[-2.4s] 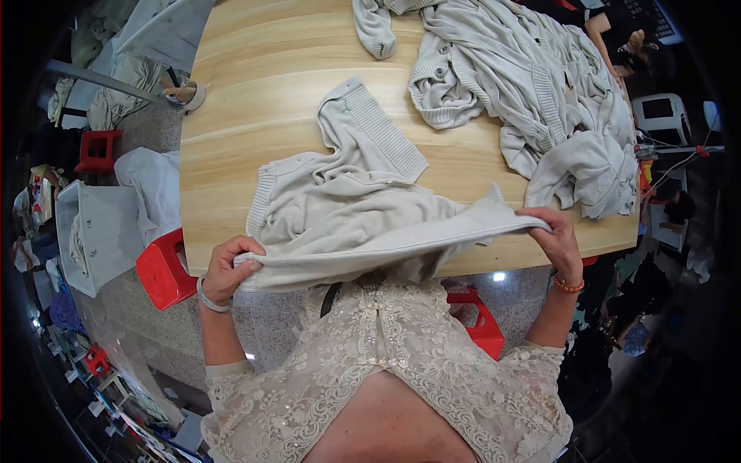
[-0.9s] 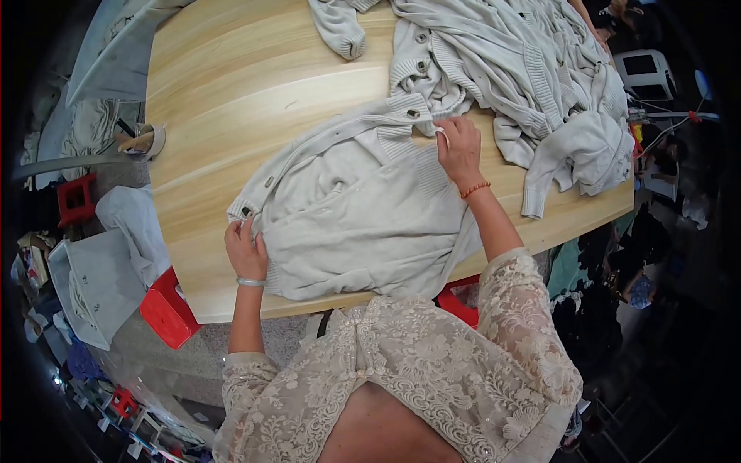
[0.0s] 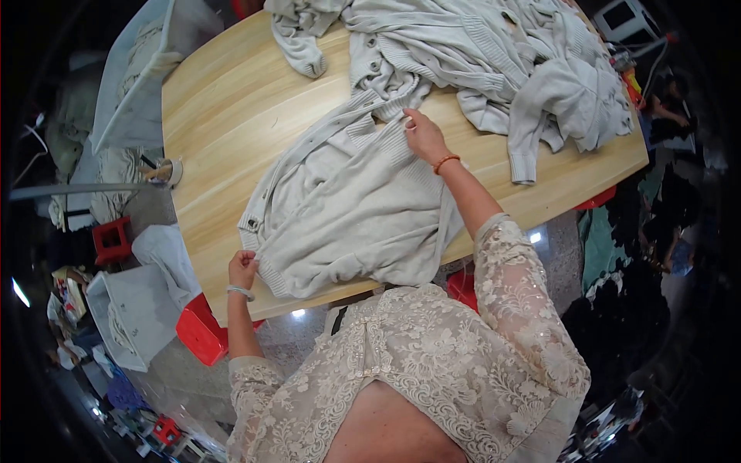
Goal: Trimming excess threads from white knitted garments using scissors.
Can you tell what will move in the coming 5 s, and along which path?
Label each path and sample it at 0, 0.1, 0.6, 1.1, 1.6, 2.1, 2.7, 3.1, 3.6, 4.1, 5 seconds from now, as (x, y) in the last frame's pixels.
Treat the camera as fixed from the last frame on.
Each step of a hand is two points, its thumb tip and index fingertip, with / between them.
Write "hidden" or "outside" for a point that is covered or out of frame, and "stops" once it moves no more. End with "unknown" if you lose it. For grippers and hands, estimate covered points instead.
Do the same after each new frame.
white knitted cardigan: (347, 208) (359, 206) (350, 192) stops
red-handled long-neck lighter: hidden hidden (506, 352) (506, 352) (497, 341) (509, 324) (399, 263) (416, 219) (436, 187) (438, 162) (395, 203)
left hand: (255, 261)/(251, 253) (264, 241)/(260, 230) (378, 238)/(384, 208) (364, 228)/(372, 199) (350, 223)/(352, 189) (369, 230)/(373, 200) (400, 238)/(414, 239) (400, 195)/(413, 208) (420, 184)/(412, 156) (421, 184)/(414, 157) (361, 221)/(343, 198)
right hand: (407, 131)/(407, 115) (424, 143)/(426, 123) (454, 291)/(457, 284) (464, 345)/(468, 344) (487, 333)/(486, 330) (485, 329)/(489, 328) (416, 286)/(430, 282) (435, 229)/(424, 203) (448, 200)/(450, 192) (450, 178)/(456, 171) (409, 213)/(412, 199)

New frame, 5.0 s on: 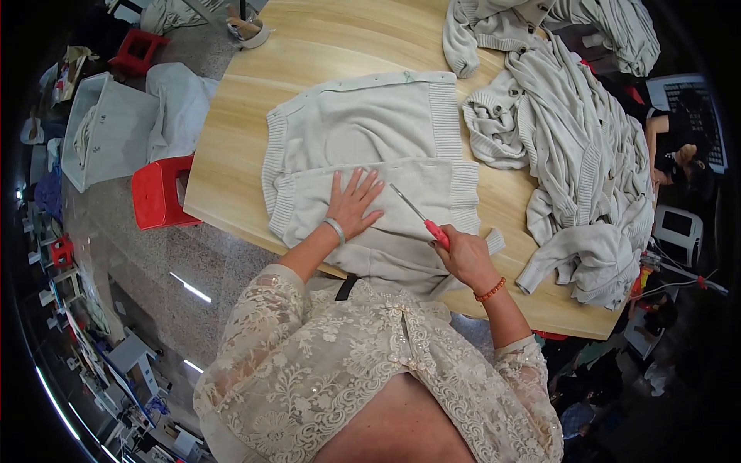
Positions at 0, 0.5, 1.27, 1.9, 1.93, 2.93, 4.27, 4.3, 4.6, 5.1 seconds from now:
white knitted cardigan: (370, 179) (370, 179) (370, 179) (358, 176) (356, 176) (377, 208) (392, 191) (391, 192) (387, 198) (388, 202)
red-handled long-neck lighter: (434, 230) (367, 212) (418, 234) (424, 54) (422, 56) (409, 242) (416, 245) (418, 247) (415, 255) (453, 255)
left hand: (380, 213)/(381, 183) (385, 216)/(390, 184) (363, 200)/(370, 183) (268, 129)/(266, 111) (268, 131)/(267, 114) (302, 207)/(305, 196) (373, 194)/(376, 180) (376, 195)/(380, 179) (371, 199)/(371, 188) (404, 198)/(405, 193)
right hand: (434, 244)/(443, 234) (369, 228)/(386, 224) (414, 245)/(429, 250) (433, 77)/(434, 73) (432, 79)/(433, 75) (418, 253)/(424, 240) (415, 260)/(418, 248) (417, 262)/(420, 250) (413, 269)/(421, 263) (447, 268)/(454, 262)

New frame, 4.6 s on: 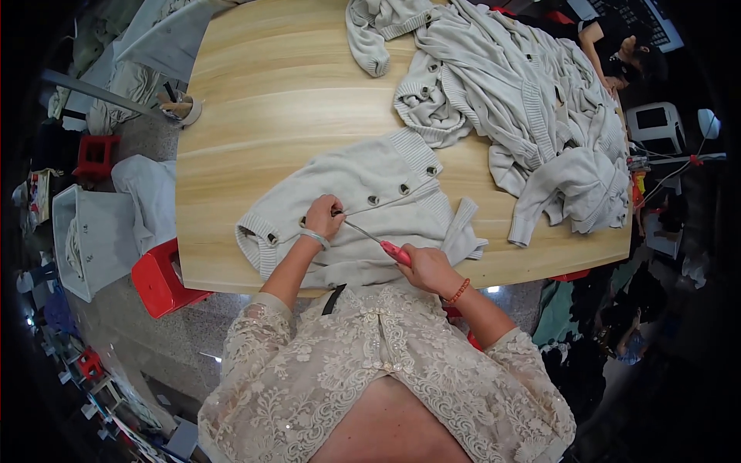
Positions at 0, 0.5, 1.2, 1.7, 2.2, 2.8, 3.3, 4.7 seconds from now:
white knitted cardigan: (361, 211) (364, 214) (354, 215) (349, 215) (363, 231) stops
red-handled long-neck lighter: (394, 251) (428, 238) (454, 238) (468, 236) (480, 222) (497, 257) (488, 234) (365, 104)
white knitted cardigan: hidden hidden (386, 17) (386, 17) (386, 17) (386, 17) (386, 17) (262, 133)
left hand: (343, 217)/(338, 207) (371, 205)/(370, 199) (403, 200)/(402, 190) (428, 183)/(427, 180) (447, 158)/(448, 148) (521, 126)/(537, 119) (341, 133)/(325, 100) (221, 220)/(219, 206)
right hand: (401, 265)/(406, 256) (433, 252)/(438, 244) (454, 251)/(460, 246) (467, 248)/(475, 244) (482, 229)/(486, 227) (496, 259)/(497, 260) (486, 242)/(486, 233) (362, 122)/(374, 124)

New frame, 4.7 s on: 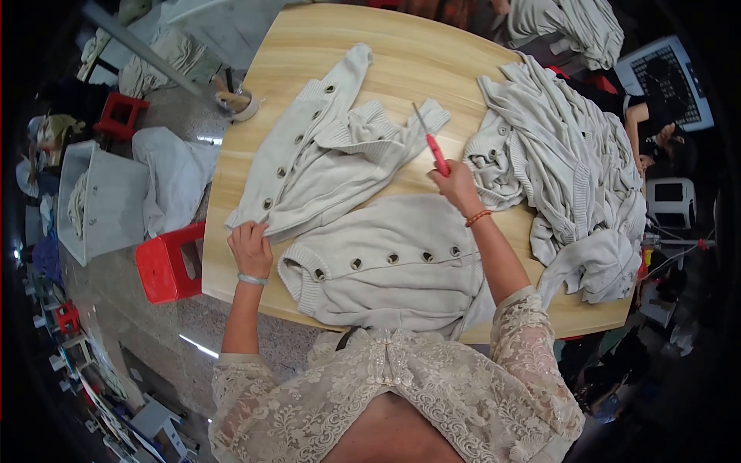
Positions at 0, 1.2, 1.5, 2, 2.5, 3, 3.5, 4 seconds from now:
red-handled long-neck lighter: (438, 155) (562, 190) (563, 251) (526, 252) (506, 296) (482, 278) (513, 290) (488, 296)
white knitted cardigan: (324, 156) (371, 195) (373, 230) (368, 220) (358, 220) stops
left hand: (263, 238)/(265, 224) (265, 277)/(263, 265) (308, 327)/(310, 317) (431, 285)/(440, 267) (458, 271)/(471, 255) (457, 275)/(470, 260) (460, 272)/(472, 261) (416, 277)/(417, 250)
right hand: (432, 173)/(441, 177) (543, 203)/(545, 198) (547, 266)/(550, 260) (520, 263)/(530, 261) (509, 309)/(515, 298) (483, 291)/(492, 280) (512, 301)/(521, 292) (492, 304)/(491, 292)

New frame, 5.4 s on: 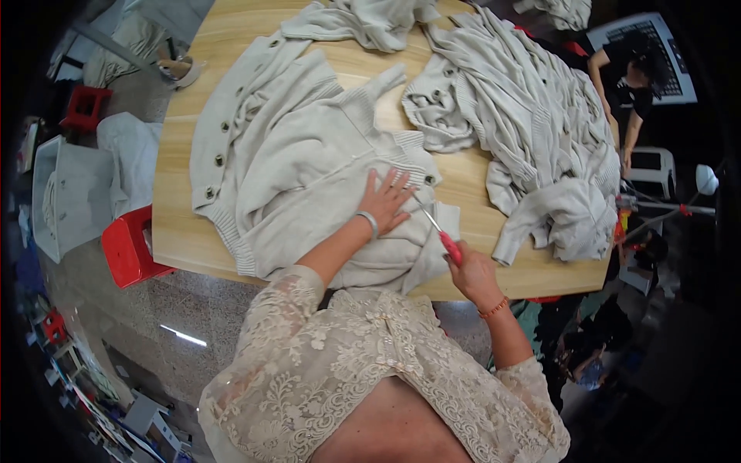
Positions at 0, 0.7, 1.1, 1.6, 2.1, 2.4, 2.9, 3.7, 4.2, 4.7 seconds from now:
red-handled long-neck lighter: (450, 248) (385, 101) (291, 43) (312, 42) (465, 199) (388, 239) (342, 253) (359, 262) (393, 254) (419, 249)
white knitted cardigan: (301, 168) (307, 167) (300, 168) (303, 173) (325, 190) (314, 189) (313, 189) (320, 183) (314, 180) (321, 181)
left hand: (406, 214)/(414, 186) (229, 198)/(219, 180) (231, 208)/(220, 192) (207, 207)/(202, 196) (263, 258)/(262, 246) (262, 257)/(259, 250) (264, 257)/(253, 245) (295, 243)/(292, 232) (328, 229)/(323, 219) (357, 219)/(357, 205)
right hand: (448, 259)/(456, 251) (373, 114)/(384, 129) (276, 57)/(297, 64) (310, 60)/(322, 60) (469, 208)/(478, 204) (394, 245)/(393, 227) (351, 264)/(352, 247) (367, 275)/(372, 258) (400, 268)/(407, 256) (423, 261)/(431, 251)

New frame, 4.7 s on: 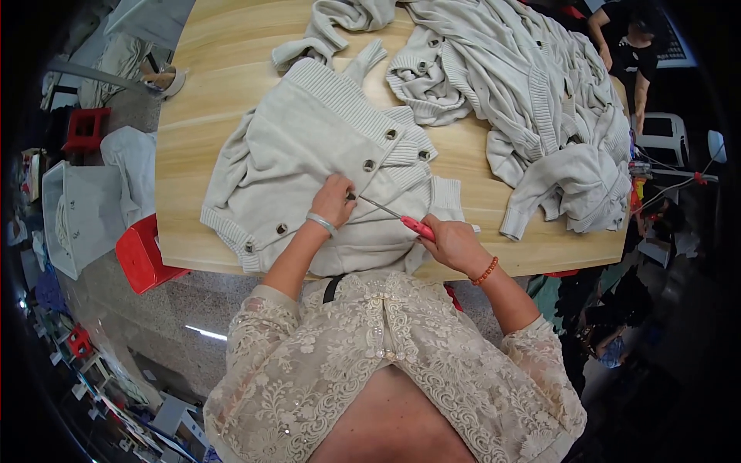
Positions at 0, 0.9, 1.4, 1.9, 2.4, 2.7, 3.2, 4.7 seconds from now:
red-handled long-neck lighter: (417, 227) (440, 212) (461, 192) (546, 133) (475, 140) (408, 184) (463, 165) (499, 189)
white knitted cardigan: (313, 168) (316, 166) (333, 163) (326, 159) stops
white knitted cardigan: (509, 81) (509, 81) (509, 81) (504, 73) (508, 84) (443, 82) (378, 77) outside
left hand: (353, 202)/(351, 187) (388, 156)/(385, 140) (404, 172)/(401, 161) (397, 189)/(404, 149) (419, 145)/(418, 133) (389, 132)/(395, 127) (265, 108)/(266, 98) unknown
right hand: (422, 240)/(429, 228) (439, 224)/(449, 218) (457, 205)/(468, 208) (535, 146)/(546, 145) (470, 163)/(482, 156) (414, 216)/(425, 192) (460, 180)/(464, 177) (491, 201)/(496, 193)

